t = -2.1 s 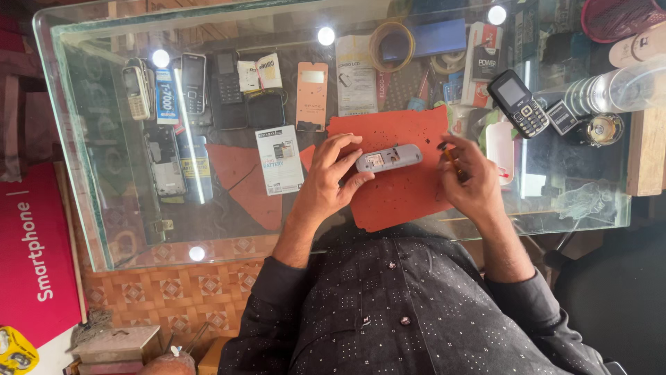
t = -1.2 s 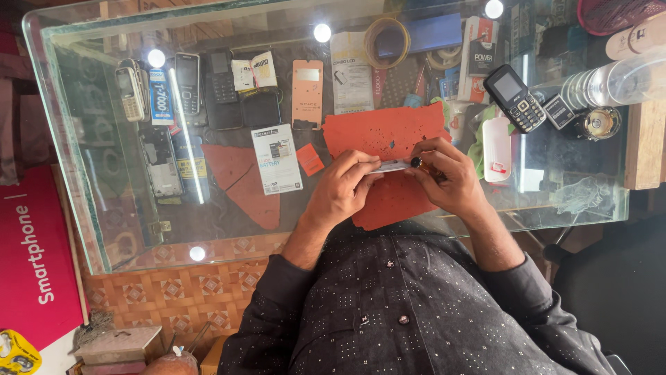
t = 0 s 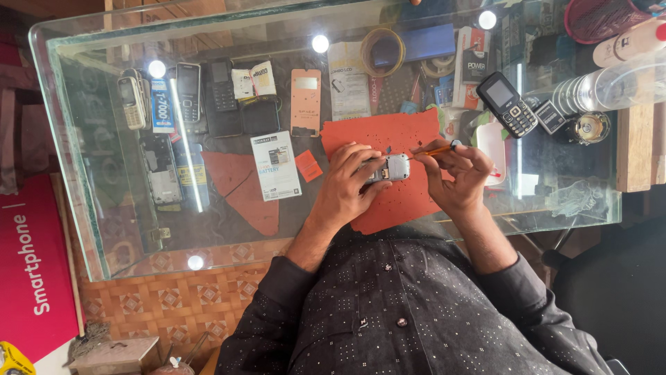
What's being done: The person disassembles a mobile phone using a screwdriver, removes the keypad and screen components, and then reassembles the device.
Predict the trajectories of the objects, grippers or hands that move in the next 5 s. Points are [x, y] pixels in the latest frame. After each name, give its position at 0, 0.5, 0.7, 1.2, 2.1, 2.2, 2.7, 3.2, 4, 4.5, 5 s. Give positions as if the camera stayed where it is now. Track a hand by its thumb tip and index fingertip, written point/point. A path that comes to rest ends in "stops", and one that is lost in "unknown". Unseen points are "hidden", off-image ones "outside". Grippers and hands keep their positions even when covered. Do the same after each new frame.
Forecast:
orange-yellow screwdriver: [435, 150] [413, 155] [409, 151] [415, 144] [413, 148] [419, 141] [383, 195] [437, 204] [490, 213] [490, 213] [482, 191]
left hand: [392, 186]/[382, 162] [391, 185]/[381, 162] [391, 187]/[382, 162] [389, 185]/[382, 162] [389, 186]/[381, 163] [390, 186]/[382, 163] [386, 173]/[386, 155] [393, 158]/[395, 146] [403, 180]/[394, 160] [393, 184]/[377, 149] [392, 181]/[378, 153]
right hand: [427, 157]/[455, 147] [409, 161]/[423, 157] [410, 160]/[426, 149] [404, 142]/[426, 133] [409, 159]/[424, 139] [408, 148]/[426, 127] [410, 181]/[397, 171] [443, 171]/[440, 158] [440, 164]/[443, 159] [489, 193]/[502, 195] [460, 196]/[469, 186]

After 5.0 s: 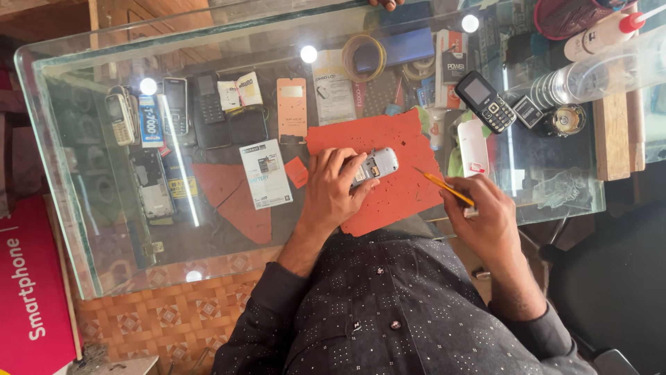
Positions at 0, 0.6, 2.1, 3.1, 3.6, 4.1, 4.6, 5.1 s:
silver-white keypad phone: [371, 168] [370, 169] [365, 174] stops
orange-yellow screwdriver: [447, 189] [384, 137] [357, 153] [356, 209] [400, 131] [352, 158] [336, 171] [356, 155]
right hand: [444, 195]/[452, 185] [403, 171]/[413, 156] [389, 155]/[396, 136] [373, 186]/[353, 168] [420, 138]/[417, 128] [389, 157]/[404, 145] [379, 171]/[380, 160] [383, 160]/[399, 144]

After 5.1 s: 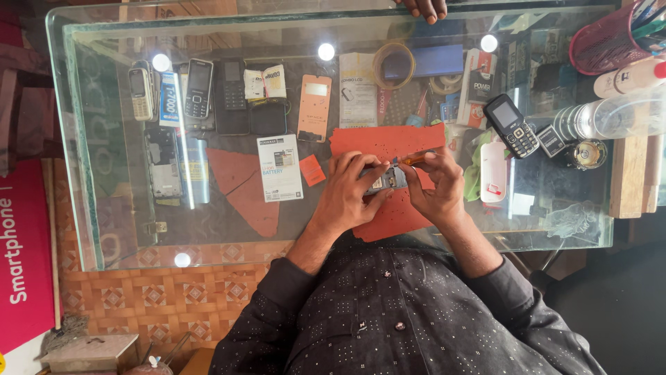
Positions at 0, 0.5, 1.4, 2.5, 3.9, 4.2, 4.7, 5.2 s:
orange-yellow screwdriver: [414, 159] [403, 161] [410, 154] [429, 151] [445, 177] [432, 178] [421, 178] [428, 166]
right hand: [405, 167]/[426, 153] [402, 169]/[410, 155] [400, 164]/[415, 149] [419, 159]/[445, 138] [433, 180]/[465, 171] [425, 182]/[443, 174] [418, 186]/[426, 174] [418, 168]/[437, 157]

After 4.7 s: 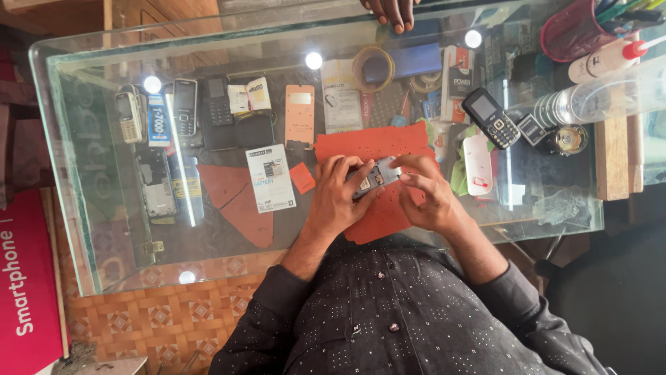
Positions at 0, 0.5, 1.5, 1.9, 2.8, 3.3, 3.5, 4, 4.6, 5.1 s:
orange-yellow screwdriver: [405, 176] [411, 164] [421, 164] [418, 154] [394, 173] [392, 172] [388, 175] [402, 171] [392, 170] [407, 168]
right hand: [404, 185]/[408, 172] [402, 167]/[417, 154] [414, 170]/[434, 153] [416, 170]/[422, 154] [394, 176]/[407, 170] [396, 175]/[407, 167] [392, 174]/[407, 167] [402, 175]/[407, 165] [395, 172]/[410, 166] [397, 170]/[403, 165]

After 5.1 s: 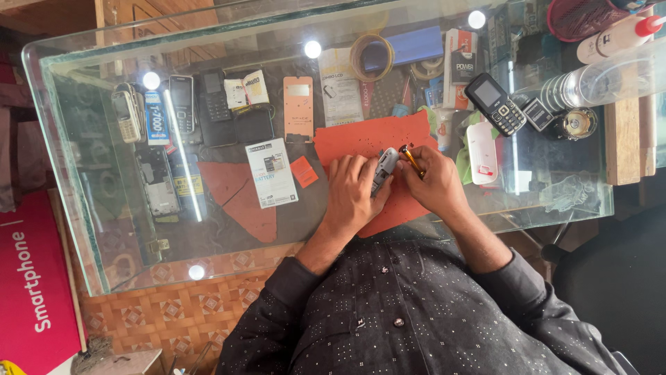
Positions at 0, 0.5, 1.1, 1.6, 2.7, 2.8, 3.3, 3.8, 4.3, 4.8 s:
silver-white keypad phone: [383, 172] [381, 171] [380, 167] [375, 169] [375, 170] [375, 171] [375, 171] [376, 172] [378, 170] [363, 169]
orange-yellow screwdriver: [412, 160] [411, 157] [414, 154] [427, 149] [409, 152] [418, 151] [396, 158] [395, 158] [431, 152] [492, 147]
left hand: [390, 178]/[378, 158] [390, 180]/[377, 160] [388, 173]/[370, 147] [383, 175]/[371, 147] [383, 177]/[371, 148] [383, 178]/[371, 150] [383, 178]/[372, 150] [382, 177]/[371, 149] [387, 181]/[370, 150] [367, 166]/[364, 143]
right hand: [402, 163]/[407, 158] [399, 164]/[404, 157] [405, 156]/[415, 148] [414, 156]/[444, 137] [404, 157]/[420, 138] [413, 158]/[431, 136] [394, 161]/[403, 157] [394, 161]/[408, 155] [431, 165]/[437, 153] [490, 156]/[499, 148]

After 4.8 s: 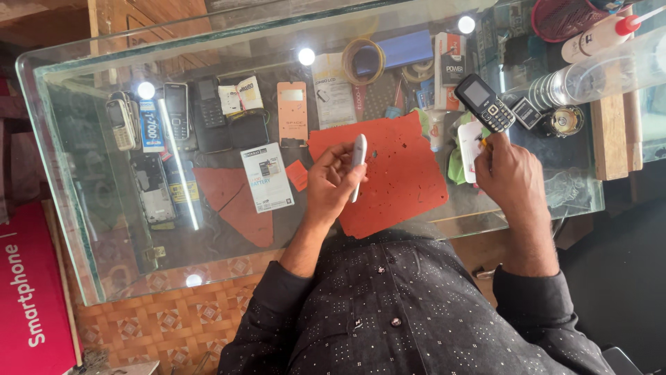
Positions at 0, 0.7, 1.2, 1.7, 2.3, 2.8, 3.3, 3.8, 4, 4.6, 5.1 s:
silver-white keypad phone: [358, 167] [363, 170] [367, 176] [370, 177] [372, 180] [377, 181] [376, 182] [361, 173] [361, 172] [367, 173] [374, 174]
orange-yellow screwdriver: [484, 144] [445, 151] stops
left hand: [362, 164]/[359, 141] [372, 179]/[345, 132] [382, 189]/[359, 142] [385, 191]/[364, 146] [386, 189]/[371, 153] [394, 206]/[376, 154] [396, 208]/[371, 158] [374, 185]/[349, 139] [378, 185]/[348, 140] [383, 188]/[358, 148] [389, 188]/[367, 149]
right hand: [483, 152]/[491, 145] [388, 202]/[376, 176] [390, 210]/[373, 174] [392, 209]/[373, 182] [392, 205]/[377, 178] [391, 201]/[385, 185] [389, 197]/[384, 183] [393, 201]/[378, 178] [391, 200]/[377, 178] [394, 202]/[382, 177] [401, 200]/[385, 177]

